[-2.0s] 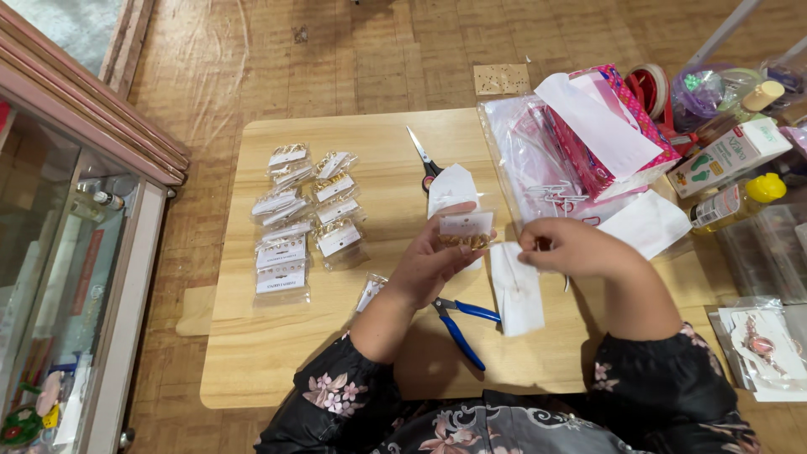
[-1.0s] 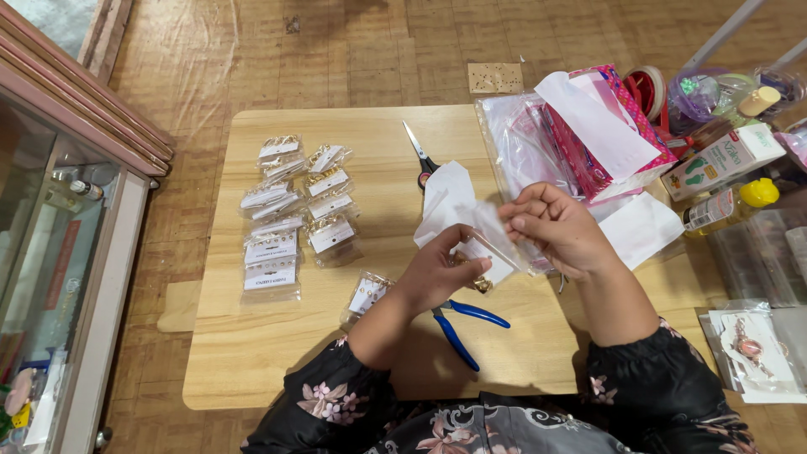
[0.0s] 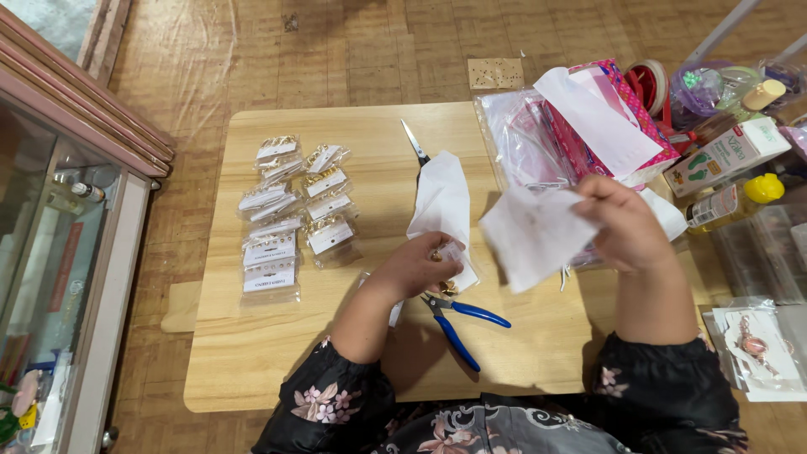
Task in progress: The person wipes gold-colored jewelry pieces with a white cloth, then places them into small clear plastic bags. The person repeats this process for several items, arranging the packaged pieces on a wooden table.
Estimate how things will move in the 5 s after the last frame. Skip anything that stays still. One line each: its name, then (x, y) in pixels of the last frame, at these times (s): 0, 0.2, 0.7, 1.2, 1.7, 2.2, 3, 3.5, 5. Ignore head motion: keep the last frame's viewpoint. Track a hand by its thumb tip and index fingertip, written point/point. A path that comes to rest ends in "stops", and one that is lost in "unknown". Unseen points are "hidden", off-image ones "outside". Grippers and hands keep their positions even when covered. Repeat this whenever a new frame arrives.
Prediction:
clear packet of gold earrings on white card: (454, 271) (463, 270) (483, 260) (470, 268) (472, 273) (476, 279) (460, 260) (480, 278) (462, 208)
smudged white tissue: (535, 235) (567, 204) (518, 238) (496, 259) (497, 263) (498, 257) (489, 254) (500, 257) (477, 221)
left hand: (458, 266)/(455, 247) (464, 266)/(466, 247) (482, 258)/(482, 237) (479, 255)/(472, 236) (480, 262)/(478, 240) (485, 270)/(482, 247) (463, 233)/(465, 230) (483, 254)/(482, 251) (441, 220)/(445, 199)
right hand: (581, 206)/(582, 202) (610, 196)/(601, 194) (517, 226)/(514, 218) (492, 238)/(485, 240) (487, 246)/(483, 241) (491, 236)/(486, 232) (482, 239)/(479, 240) (491, 227)/(485, 227) (463, 263)/(455, 224)

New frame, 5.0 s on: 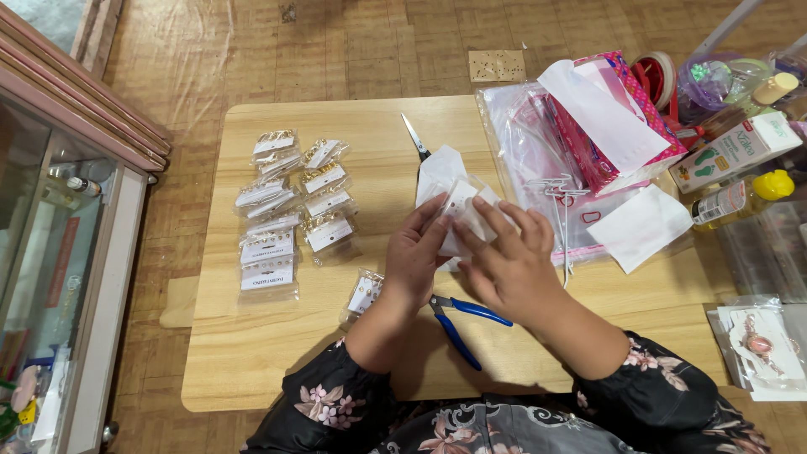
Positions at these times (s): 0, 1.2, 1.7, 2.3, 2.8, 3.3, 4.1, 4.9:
clear packet of gold earrings on white card: (464, 208) (491, 235) hidden hidden (437, 245) (384, 227) (494, 196) (422, 199)
smudged white tissue: (479, 221) (518, 247) (454, 269) (448, 259) (445, 271) (503, 227) (553, 251) (553, 251)
white tissue sheet: (440, 174) (440, 174) (440, 174) (440, 174) (440, 174) (440, 174) (440, 174) (427, 240)
left hand: (443, 220)/(447, 198) (459, 232)/(469, 216) (404, 213)/(472, 200) (408, 214)/(463, 197) (426, 252)/(423, 195) (356, 217)/(361, 172) (424, 210)/(395, 180) (364, 201)/(426, 174)
right hand: (465, 264)/(457, 224) (512, 215)/(505, 198) (455, 302)/(440, 256) (461, 299)/(454, 239) (455, 271)/(452, 224) (513, 228)/(508, 201) (521, 205)/(512, 194) (449, 197)/(443, 188)

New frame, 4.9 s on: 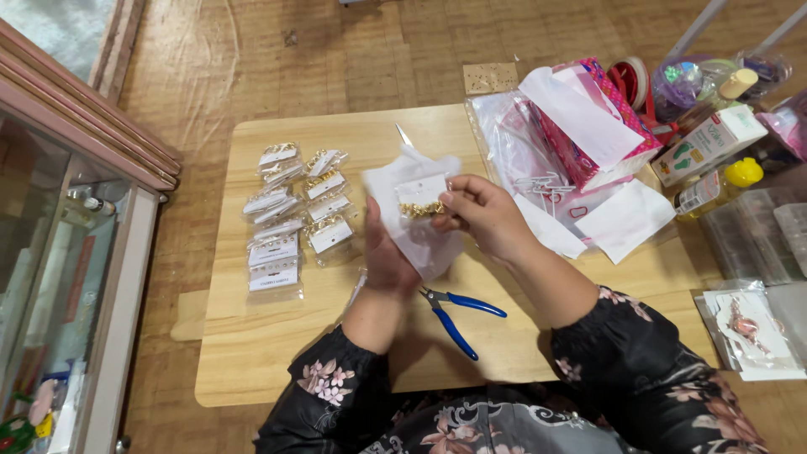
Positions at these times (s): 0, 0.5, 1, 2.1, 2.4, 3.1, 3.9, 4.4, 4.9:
clear packet of gold earrings on white card: (421, 197) (373, 186) hidden (464, 242) (459, 244) (448, 248) (446, 238) (436, 250) (439, 245)
white tissue sheet: (414, 214) (357, 206) (380, 194) (462, 241) (442, 254) (432, 251) (435, 233) (418, 231) (421, 230)
crumpled white tissue: hidden (437, 223) (432, 194) (510, 164) (449, 206) (458, 203) (508, 198) (441, 218) (452, 200)
left hand: (367, 199)/(423, 173) (337, 175)/(378, 155) (389, 193)/(432, 180) (453, 227)/(483, 214) (419, 211)/(463, 202) (406, 206)/(463, 198) (400, 202)/(455, 189) (385, 201)/(434, 182) (404, 207)/(447, 189)
right hand: (447, 195)/(441, 188) (440, 202)/(453, 170) (428, 252)/(411, 209) (555, 176)/(526, 157) (459, 249)/(440, 222) (460, 243)/(445, 219) (524, 201)/(510, 189) (467, 252)/(453, 242) (456, 243)/(446, 218)

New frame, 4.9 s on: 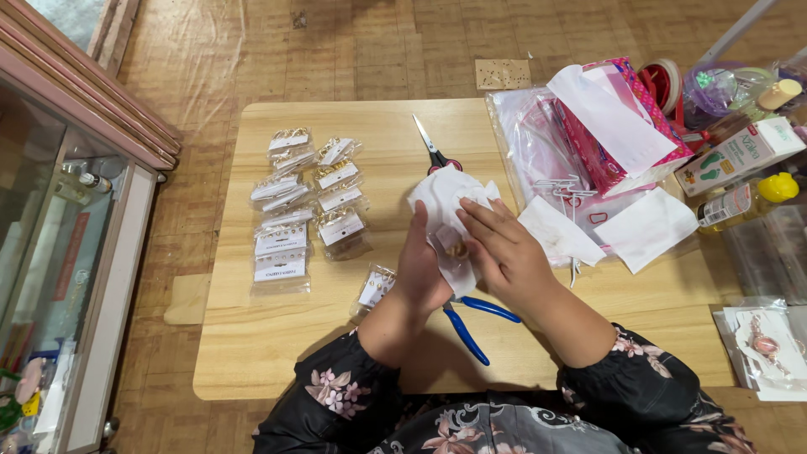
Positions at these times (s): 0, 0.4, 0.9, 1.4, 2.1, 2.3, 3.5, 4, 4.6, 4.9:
clear packet of gold earrings on white card: (451, 245) (467, 241) (486, 235) (485, 248) (482, 243) (490, 234) (479, 226) (471, 221) (500, 222) (505, 213)
white tissue sheet: (449, 231) (441, 203) (477, 242) (484, 264) (472, 238) (477, 253) (471, 241) (471, 242) (481, 251) (487, 255)
crumpled white tissue: (469, 199) (476, 209) (507, 207) (495, 212) (524, 196) (530, 194) (508, 208) (503, 205) (535, 190) (553, 188)
left hand: (417, 203)/(461, 187) (419, 202)/(467, 203) (459, 223)/(482, 219) (477, 230)/(485, 219) (448, 213)/(467, 213) (468, 222)/(473, 211) (481, 234)/(485, 213) (476, 231)/(477, 208) (493, 245)/(495, 233) (486, 242)/(493, 238)
right hand: (471, 244)/(462, 217) (463, 258)/(460, 252) (502, 217)/(506, 193) (496, 225)/(501, 214) (517, 213)/(509, 204) (521, 208)/(516, 196) (501, 221)/(506, 194) (499, 223)/(511, 191) (531, 201)/(524, 192) (546, 201)/(537, 192)

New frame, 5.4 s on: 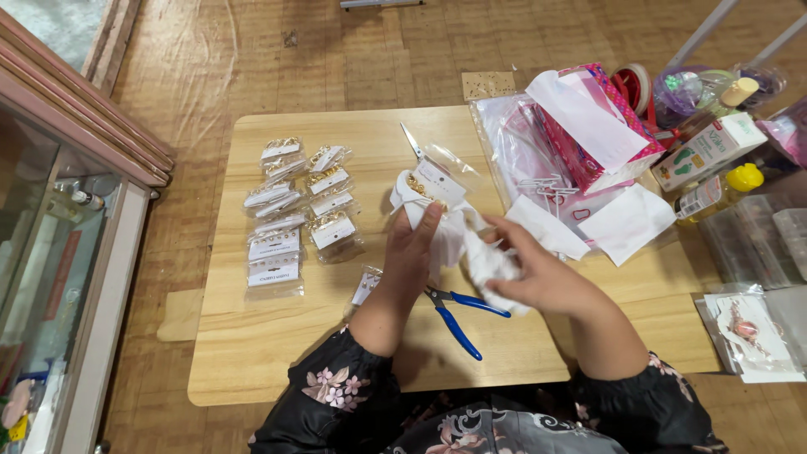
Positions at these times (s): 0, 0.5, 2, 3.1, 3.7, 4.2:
clear packet of gold earrings on white card: (438, 180) (479, 208) hidden hidden hidden hidden
white tissue sheet: (438, 224) (460, 240) outside (762, 340) (374, 195) (156, 243)
crumpled white tissue: (494, 270) (501, 290) stops
left hand: (433, 209)/(447, 205) (464, 232)/(474, 235) outside (736, 323)/(763, 319) (334, 195)/(345, 175) (111, 271)/(120, 223)
right hand: (493, 288)/(489, 226) (514, 222)/(514, 213) unknown

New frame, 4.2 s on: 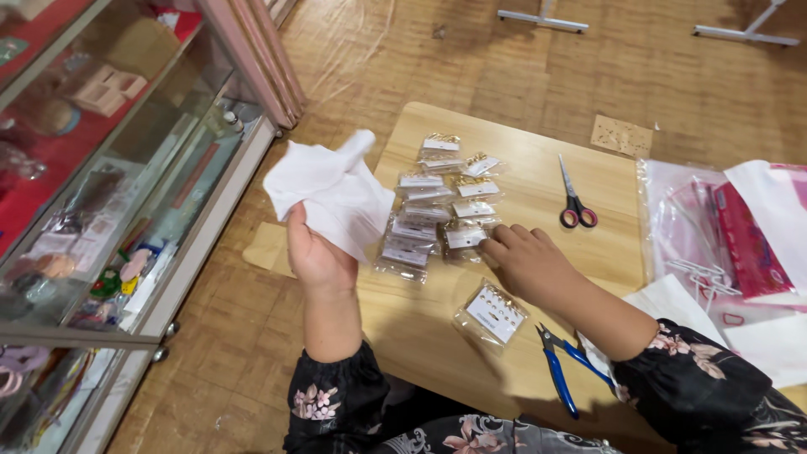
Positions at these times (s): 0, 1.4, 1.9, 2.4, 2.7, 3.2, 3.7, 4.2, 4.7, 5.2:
clear packet of gold earrings on white card: (465, 238) (620, 279) (603, 279) (596, 277) (614, 288) (621, 303) (637, 302) (622, 316) (626, 340) (613, 353)
smudged white tissue: (662, 309) (662, 309) (653, 322) (654, 303) (666, 283) (642, 283) (663, 286) (641, 297) (640, 306) (628, 336)
white tissue sheet: (330, 192) (560, 262) (552, 247) (564, 249) (590, 246) (591, 270) (575, 267) stops
left hand: (294, 202)/(311, 164) (624, 328)/(610, 249) (578, 287)/(579, 261) (585, 280)/(582, 272) (596, 284)/(595, 277) (579, 269)/(585, 255) (595, 283)/(598, 276) (614, 301)/(619, 301) (624, 320)/(625, 318) (622, 335)/(612, 339)
right hand: (492, 268)/(486, 254) (637, 289)/(637, 276) (680, 305)/(692, 304) (686, 298)/(695, 302) (716, 282)/(705, 279) (649, 293)/(654, 280) (682, 290)/(675, 269) (661, 293)/(645, 278) (655, 316)/(650, 304) (622, 312)/(619, 315)

